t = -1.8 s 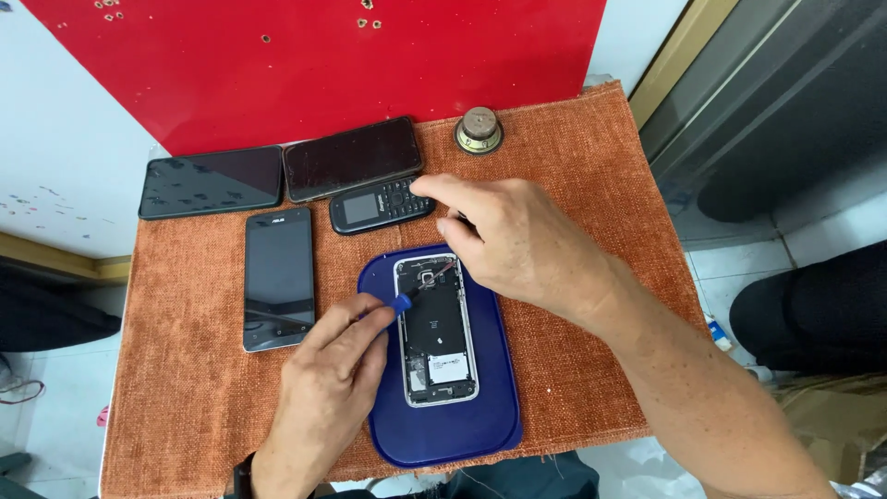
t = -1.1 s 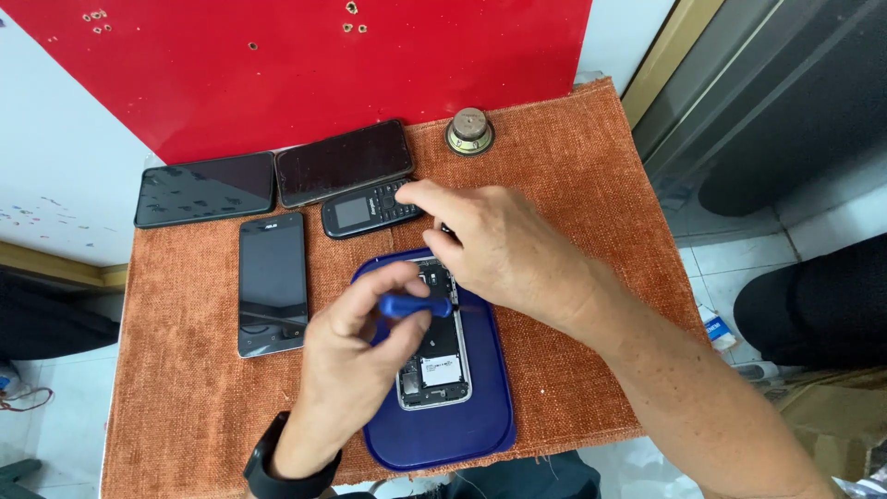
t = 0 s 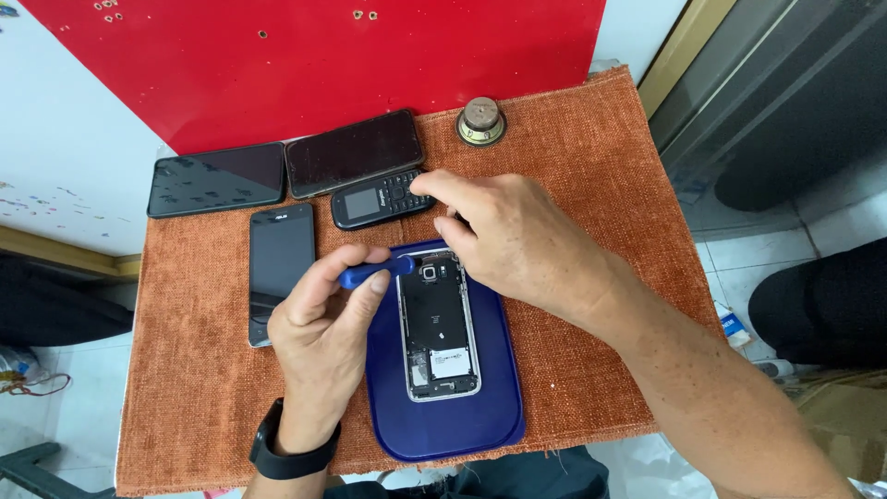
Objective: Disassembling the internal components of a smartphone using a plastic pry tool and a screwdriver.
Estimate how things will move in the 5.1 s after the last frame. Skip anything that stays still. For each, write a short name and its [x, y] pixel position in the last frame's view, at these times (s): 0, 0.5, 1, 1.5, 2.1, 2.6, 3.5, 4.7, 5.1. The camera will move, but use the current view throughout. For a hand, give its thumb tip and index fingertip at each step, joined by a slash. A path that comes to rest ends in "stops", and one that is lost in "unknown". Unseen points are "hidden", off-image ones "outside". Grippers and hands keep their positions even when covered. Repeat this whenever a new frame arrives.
black precision screwdriver: [459, 218] [461, 216] [461, 216] [460, 217] [463, 214] [463, 215] [458, 234] [466, 211] [472, 200]
left hand: [384, 279]/[367, 248] [402, 278]/[378, 228] [383, 267]/[362, 222] [385, 264]/[362, 219] [387, 264]/[363, 216] [385, 267]/[361, 219] [398, 270]/[368, 218] [405, 269]/[395, 246] [394, 254]/[382, 236]
right hand: [444, 209]/[415, 185] [445, 212]/[417, 182] [445, 211]/[417, 182] [444, 211]/[415, 182] [445, 211]/[416, 181] [443, 212]/[417, 183] [438, 231]/[413, 223] [445, 200]/[424, 197] [466, 199]/[431, 179]

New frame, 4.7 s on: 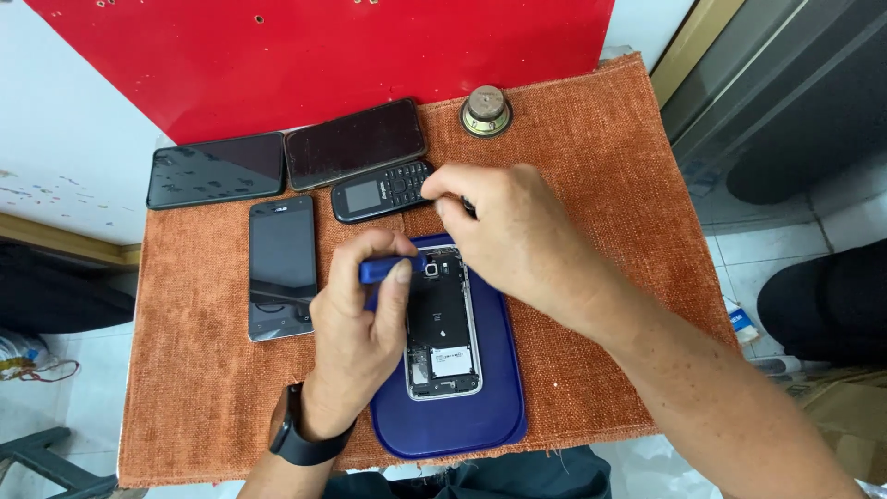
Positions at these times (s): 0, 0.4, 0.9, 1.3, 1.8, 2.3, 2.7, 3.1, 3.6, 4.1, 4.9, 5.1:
black precision screwdriver: [467, 207] [473, 195] [477, 189] [471, 206] [467, 208] [467, 207] [467, 209] [466, 208] hidden hidden [461, 217] [461, 217]
left hand: [403, 266]/[393, 243] [392, 251]/[379, 232] [375, 259]/[363, 242] [387, 261]/[372, 241] stops
right hand: [445, 195]/[423, 191] [467, 194]/[431, 172] [469, 190]/[435, 166] [446, 202]/[430, 187] [456, 202]/[427, 192] [458, 201]/[427, 194] [459, 204]/[429, 200] [457, 202]/[430, 199] [458, 205]/[430, 201] [431, 212]/[462, 201] [452, 209]/[416, 182] [453, 205]/[421, 186]

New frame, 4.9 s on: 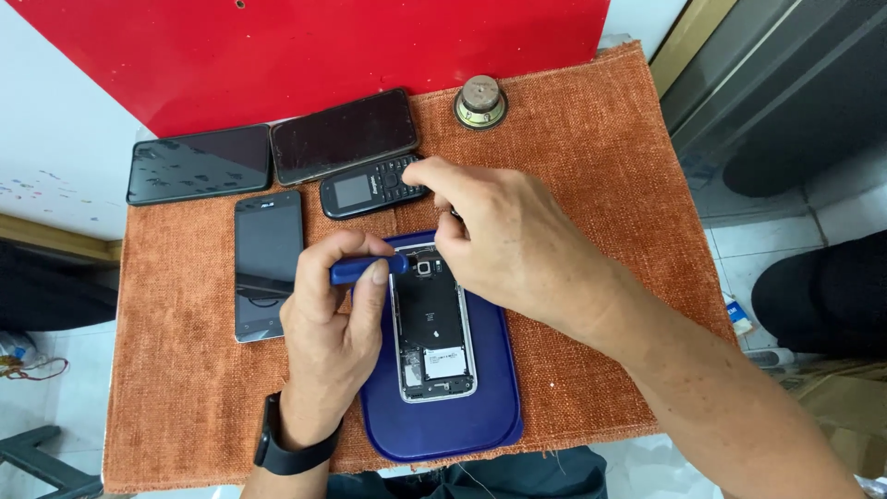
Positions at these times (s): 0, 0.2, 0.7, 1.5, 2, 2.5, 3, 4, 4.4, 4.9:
blue-handled flat screwdriver: [383, 266] [382, 263] [384, 262] [403, 306] [430, 318] [439, 309] [452, 314] [467, 318] [472, 311] [464, 309]
left hand: [379, 266]/[361, 240] [376, 265]/[360, 240] [381, 263]/[363, 240] [420, 318]/[387, 309] [451, 343]/[426, 328] [460, 329]/[438, 318] [465, 328]/[457, 319] [467, 347]/[472, 318] [487, 329]/[476, 310] [481, 327]/[476, 307]
right hand: [446, 206]/[408, 178] [446, 202]/[413, 182] [441, 193]/[413, 173] [455, 200]/[415, 174] [437, 204]/[429, 173] [438, 204]/[431, 176] [442, 202]/[429, 173] [437, 207]/[435, 179] [450, 220]/[415, 183] [439, 219]/[400, 192]

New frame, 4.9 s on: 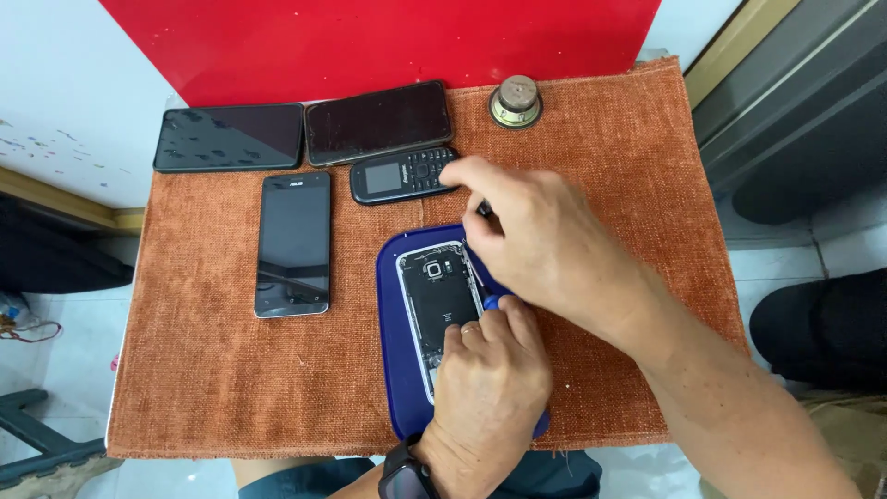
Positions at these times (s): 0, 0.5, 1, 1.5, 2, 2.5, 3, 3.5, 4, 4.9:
blue-handled flat screwdriver: [491, 301] [487, 304] [488, 305] [484, 305] [483, 316] [453, 365] [408, 341] [412, 329] [413, 327] [396, 296]
black precision screwdriver: [484, 209] [468, 222] [466, 219] [463, 228] [467, 220] [484, 209] [502, 204] [506, 228] [504, 227] [487, 248]
left hand: [507, 320]/[502, 300] [501, 326]/[514, 344] [500, 325]/[511, 345] [498, 332]/[511, 340] [494, 336]/[499, 328] [454, 393]/[472, 373] [412, 356]/[414, 328] [416, 339]/[418, 311] [413, 339]/[418, 310] [405, 315]/[400, 281]
right hand: [480, 208]/[444, 178] [463, 211]/[424, 194] [459, 210]/[422, 187] [444, 218]/[418, 203] [450, 226]/[416, 172] [469, 205]/[430, 167] [489, 203]/[445, 154] [486, 228]/[462, 165] [485, 222]/[464, 169] [454, 242]/[436, 218]

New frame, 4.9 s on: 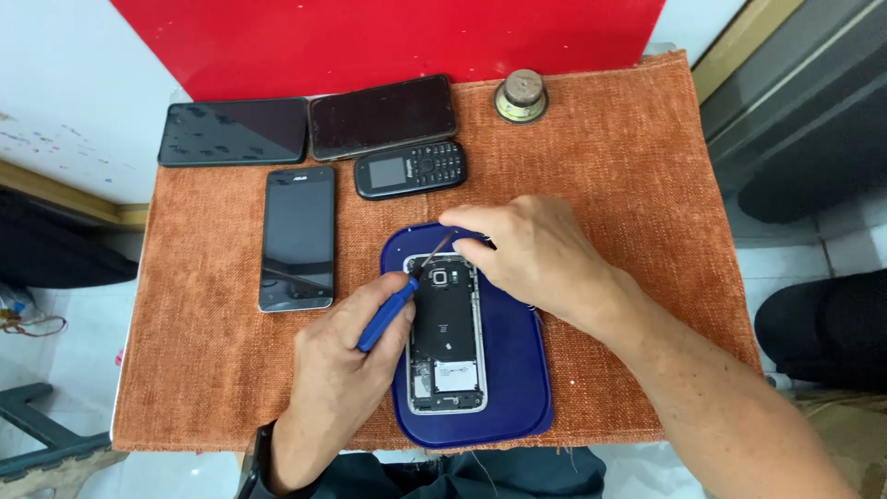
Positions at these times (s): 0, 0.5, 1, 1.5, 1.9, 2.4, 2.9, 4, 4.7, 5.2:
blue-handled flat screwdriver: [402, 294] [350, 327] [342, 370] [382, 376] [381, 371] [382, 371] [387, 359] [395, 371] [397, 381] [395, 379]
black precision screwdriver: [493, 245] [505, 265] [528, 220] [527, 232] [513, 239] [497, 248] [480, 256] [475, 244] [473, 244] [462, 260]
left hand: [411, 313]/[406, 278] [360, 351]/[345, 318] [357, 398]/[340, 369] [445, 415]/[400, 386] [446, 412]/[400, 378] [445, 411]/[400, 380] [462, 410]/[403, 364] [451, 405]/[412, 383] [442, 411]/[415, 393] [437, 409]/[416, 390]
right hand: [460, 239]/[442, 215] [438, 228]/[443, 238] [492, 163]/[501, 143] [481, 213]/[468, 188] [451, 235]/[449, 219] [445, 240]/[443, 229] [458, 242]/[442, 215] [458, 246]/[419, 225] [454, 243]/[425, 220] [464, 260]/[408, 239]

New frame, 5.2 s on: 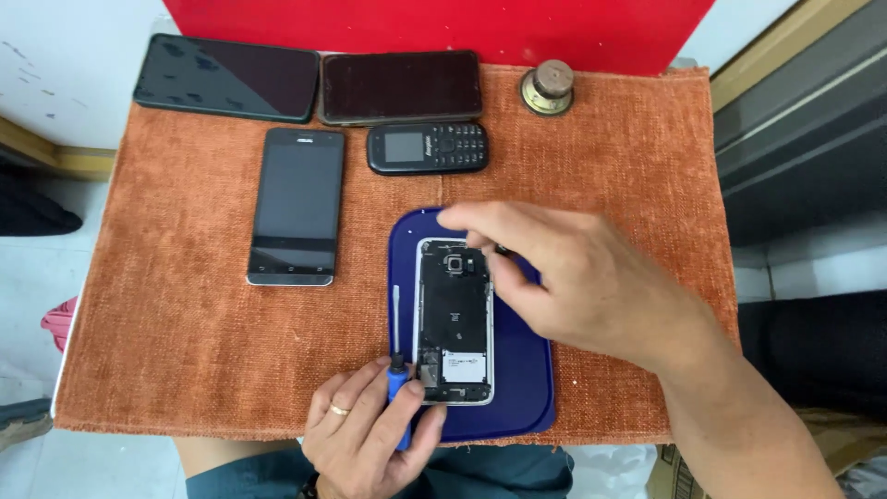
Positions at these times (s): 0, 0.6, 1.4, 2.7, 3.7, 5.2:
blue-handled flat screwdriver: [398, 369] [404, 366] [399, 369] [405, 363] [400, 361] [372, 310]
black precision screwdriver: [499, 249] [516, 242] [520, 231] [509, 244] stops
left hand: [441, 403]/[420, 382] [439, 399]/[422, 382] [444, 392]/[422, 381] [446, 393]/[423, 376] [441, 412]/[421, 372] [496, 397]/[470, 359]
right hand: [497, 251]/[445, 222] [483, 227]/[484, 206] [485, 231]/[488, 185] [502, 249]/[460, 198] [486, 249]/[456, 220] [500, 246]/[458, 223]

